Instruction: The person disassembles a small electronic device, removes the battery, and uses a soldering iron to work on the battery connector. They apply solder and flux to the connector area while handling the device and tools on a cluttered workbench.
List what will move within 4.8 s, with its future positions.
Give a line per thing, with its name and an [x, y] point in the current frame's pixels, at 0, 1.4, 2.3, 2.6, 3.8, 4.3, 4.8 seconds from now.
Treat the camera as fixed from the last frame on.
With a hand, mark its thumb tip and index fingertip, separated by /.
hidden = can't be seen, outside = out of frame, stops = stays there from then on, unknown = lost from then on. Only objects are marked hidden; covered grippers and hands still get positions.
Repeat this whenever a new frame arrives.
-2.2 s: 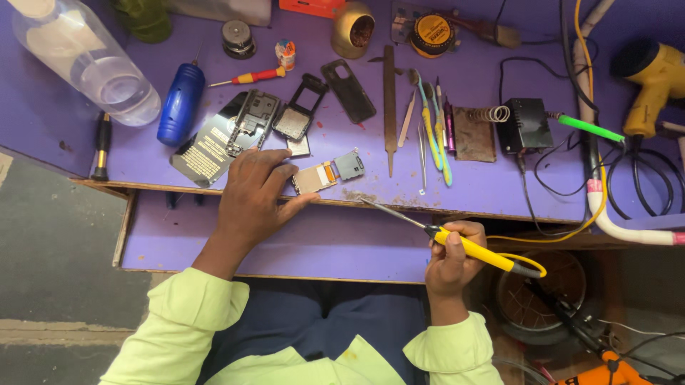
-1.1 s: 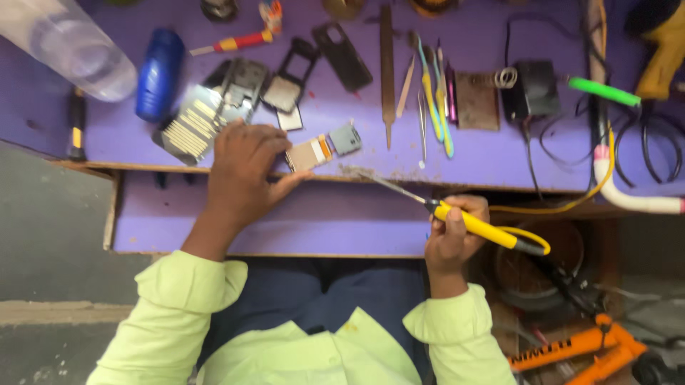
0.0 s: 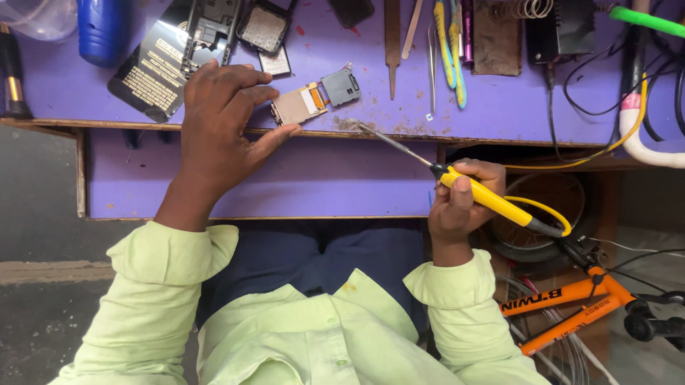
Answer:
yellow soldering iron: [467, 186] [473, 185] [477, 184] [483, 177] [458, 193] [459, 198] [451, 168]
right hand: [464, 179]/[464, 168] [472, 176]/[471, 167] [481, 173]/[480, 166] [493, 166]/[485, 162] [452, 190]/[457, 174] [460, 191]/[459, 179] [466, 156]/[456, 169]

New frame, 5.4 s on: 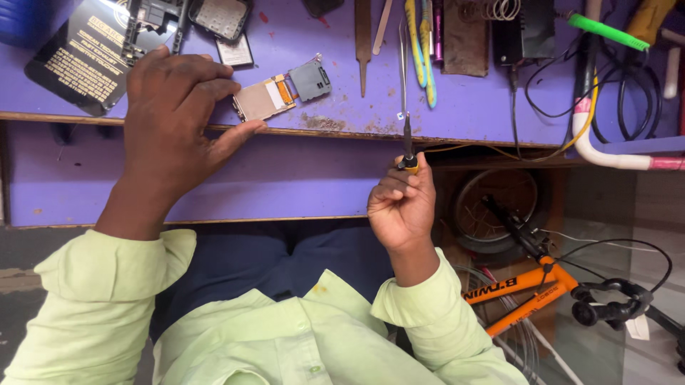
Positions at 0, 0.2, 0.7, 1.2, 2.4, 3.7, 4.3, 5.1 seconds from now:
yellow soldering iron: [411, 165] [413, 164] [411, 162] [415, 192] [350, 194] [344, 194] stops
phone circuit board with display: [281, 91] [280, 91] [259, 93] [277, 93] [283, 98] [282, 104] stops
left hand: [257, 128]/[230, 91] [256, 128]/[229, 91] [262, 128]/[231, 83] [267, 131]/[240, 93] [265, 139]/[248, 104] [261, 140]/[250, 111] stops
right hand: [424, 155]/[409, 163] [428, 154]/[410, 162] [442, 161]/[411, 151] [419, 203]/[422, 173] [342, 205]/[356, 177] [338, 206]/[350, 178] stops

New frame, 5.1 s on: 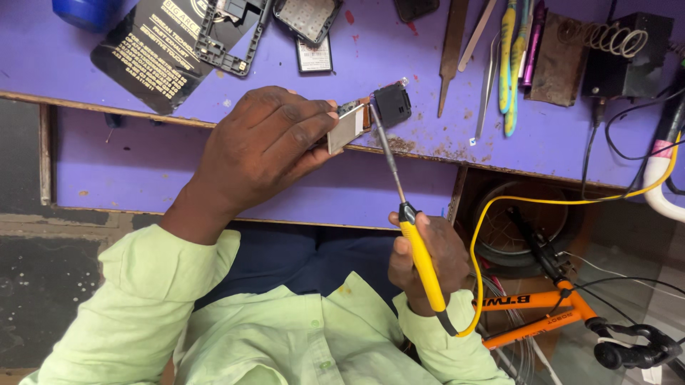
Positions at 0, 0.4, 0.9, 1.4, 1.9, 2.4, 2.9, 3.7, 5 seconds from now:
yellow soldering iron: [411, 231] [408, 230] [409, 234] [410, 238] [412, 239] [411, 239] [413, 236] outside outside
phone circuit board with display: [366, 115] [365, 116] [365, 113] [365, 111] [365, 111] [365, 110] [364, 109] [381, 102] [392, 109]
left hand: [329, 150]/[329, 121] [329, 149]/[329, 119] [330, 147]/[327, 116] [329, 144]/[324, 113] [330, 143]/[326, 112] [329, 142]/[324, 113] [330, 142]/[322, 113] [343, 141]/[341, 91] [359, 143]/[348, 86]
right hand: [400, 235]/[420, 212] [400, 236]/[418, 215] [400, 238]/[418, 216] [402, 240]/[417, 221] [406, 242]/[421, 222] [403, 243]/[419, 223] [404, 241]/[420, 220] outside unknown

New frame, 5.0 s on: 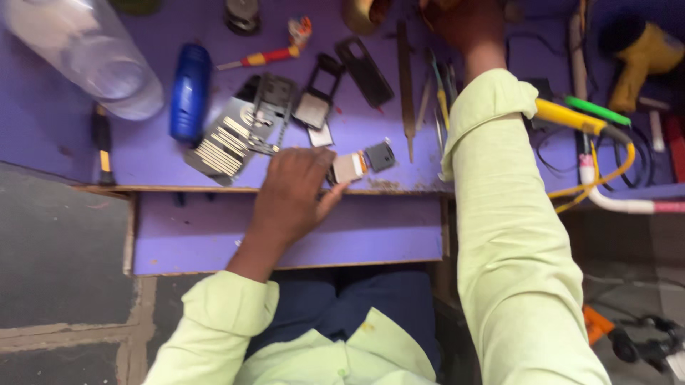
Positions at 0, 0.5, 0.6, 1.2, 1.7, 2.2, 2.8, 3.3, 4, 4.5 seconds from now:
round yellow flux tin: hidden outside outside [318, 144] [309, 136] [301, 133] [307, 133] [312, 131] [368, 215] [368, 221]
round tin lid with yellow label: hidden outside outside [314, 151] [323, 127] [389, 110] [365, 142] stops
small thin metal blade: hidden hidden hidden hidden hidden hidden [400, 35] [402, 112] [404, 243] [381, 244]
left hand: [345, 186]/[331, 152] [351, 194]/[333, 150] [354, 194]/[332, 147] [335, 171]/[293, 114] [335, 168]/[277, 106] [317, 172]/[275, 107] [325, 169]/[280, 110] [333, 173]/[288, 107] [370, 253]/[353, 196] [376, 251]/[354, 213]

